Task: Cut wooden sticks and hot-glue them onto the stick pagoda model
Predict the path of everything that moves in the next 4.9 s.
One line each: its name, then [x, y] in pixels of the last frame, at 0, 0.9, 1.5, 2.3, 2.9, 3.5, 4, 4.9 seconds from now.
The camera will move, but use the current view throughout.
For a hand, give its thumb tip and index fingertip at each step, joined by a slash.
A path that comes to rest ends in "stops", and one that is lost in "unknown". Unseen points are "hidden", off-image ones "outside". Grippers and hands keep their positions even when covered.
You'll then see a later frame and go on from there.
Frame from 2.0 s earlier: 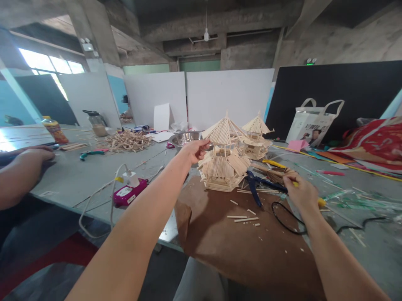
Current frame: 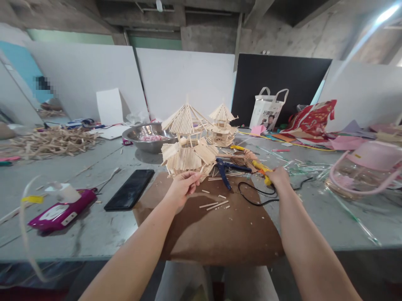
yellow hot glue gun: [263, 171] [264, 162] [249, 157] [228, 177] stops
right hand: [265, 173]/[269, 174] [264, 166]/[267, 167] [241, 168]/[240, 162] [224, 186]/[220, 180] stops

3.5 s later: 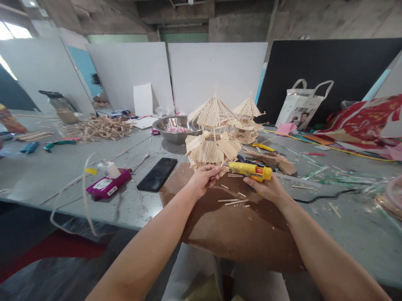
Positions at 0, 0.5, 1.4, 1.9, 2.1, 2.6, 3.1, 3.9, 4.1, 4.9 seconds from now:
yellow hot glue gun: [252, 171] [254, 170] [253, 171] [262, 169] [265, 166] [263, 167] [264, 168] [264, 168] [264, 167] [267, 165]
short wooden stick: [222, 165] [223, 165] [223, 165] [211, 160] [193, 142] [191, 125] [193, 125] [194, 126] [194, 126] hidden
left hand: [223, 168]/[220, 173] [222, 168]/[220, 173] [222, 168]/[219, 173] [212, 162]/[211, 167] [195, 144]/[195, 149] [194, 124]/[192, 129] [196, 124]/[194, 127] [197, 123]/[194, 127] [196, 123]/[195, 127] [191, 126]/[196, 133]
right hand: [245, 181]/[242, 174] [246, 179]/[244, 173] [245, 181]/[243, 174] [253, 174]/[255, 180] [254, 173]/[256, 180] [253, 174]/[256, 179] [253, 174]/[255, 178] [253, 174]/[255, 178] [253, 174]/[255, 178] [257, 170]/[258, 177]

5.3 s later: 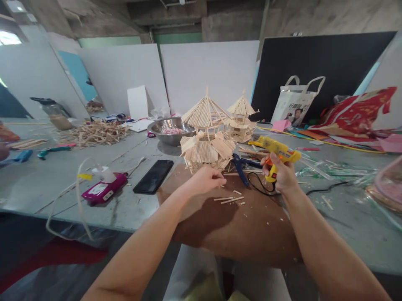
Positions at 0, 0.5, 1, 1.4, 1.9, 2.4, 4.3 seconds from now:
yellow hot glue gun: [277, 152] [299, 147] [278, 152] [273, 155] [267, 158] [256, 162] [257, 166]
short wooden stick: [242, 203] hidden hidden hidden [226, 163] stops
left hand: [226, 182]/[225, 186] [239, 198]/[239, 198] [242, 203]/[240, 203] [242, 198]/[248, 196] [225, 167]/[225, 170] [226, 164]/[222, 171] [222, 162]/[223, 165]
right hand: [272, 155]/[268, 159] [294, 148]/[288, 154] [274, 154]/[271, 158] [267, 158]/[265, 162] [258, 162]/[258, 163] [243, 170]/[246, 170] [250, 172]/[253, 177]

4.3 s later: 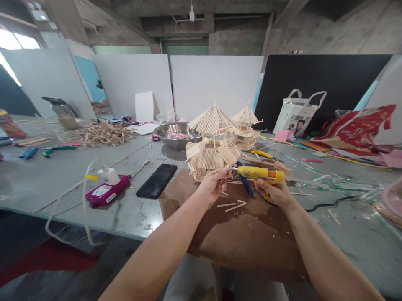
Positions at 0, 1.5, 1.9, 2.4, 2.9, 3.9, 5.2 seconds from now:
yellow hot glue gun: [263, 175] [263, 174] [263, 174] [262, 175] [266, 172] [271, 173] [271, 172]
short wooden stick: [232, 169] [232, 168] [232, 168] [231, 169] [231, 167] [191, 132] hidden
left hand: [229, 169]/[229, 172] [230, 171]/[230, 174] [230, 170]/[230, 174] [229, 170]/[230, 174] [229, 169]/[228, 174] [195, 132]/[193, 136] unknown
right hand: [257, 181]/[259, 186] [257, 179]/[260, 186] [256, 180]/[259, 185] [257, 180]/[261, 187] [260, 177]/[261, 183] [265, 176]/[263, 183] [263, 176]/[262, 183]

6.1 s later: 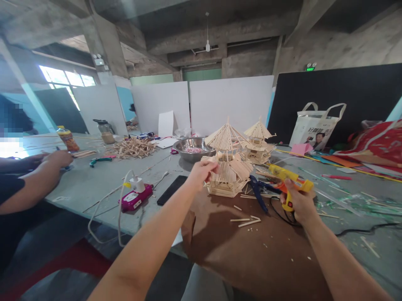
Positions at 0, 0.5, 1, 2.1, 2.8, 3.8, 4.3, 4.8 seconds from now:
yellow hot glue gun: [291, 181] [300, 189] hidden [299, 191] stops
left hand: [219, 163]/[220, 168] [242, 194]/[242, 201] [242, 200]/[244, 195] [234, 193]/[230, 190] [218, 182]/[213, 181] [223, 180]/[219, 185] [216, 181]/[214, 183] [215, 183]/[209, 177]
right hand: [286, 181]/[284, 184] [297, 182]/[297, 187] unknown

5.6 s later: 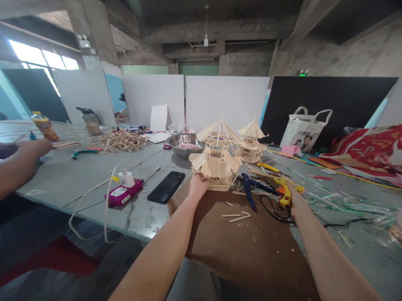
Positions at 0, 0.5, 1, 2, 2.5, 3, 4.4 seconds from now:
left hand: [206, 179]/[206, 180] [188, 167]/[191, 163] [198, 146]/[199, 142] [209, 144]/[211, 149] [254, 210]/[257, 214] unknown

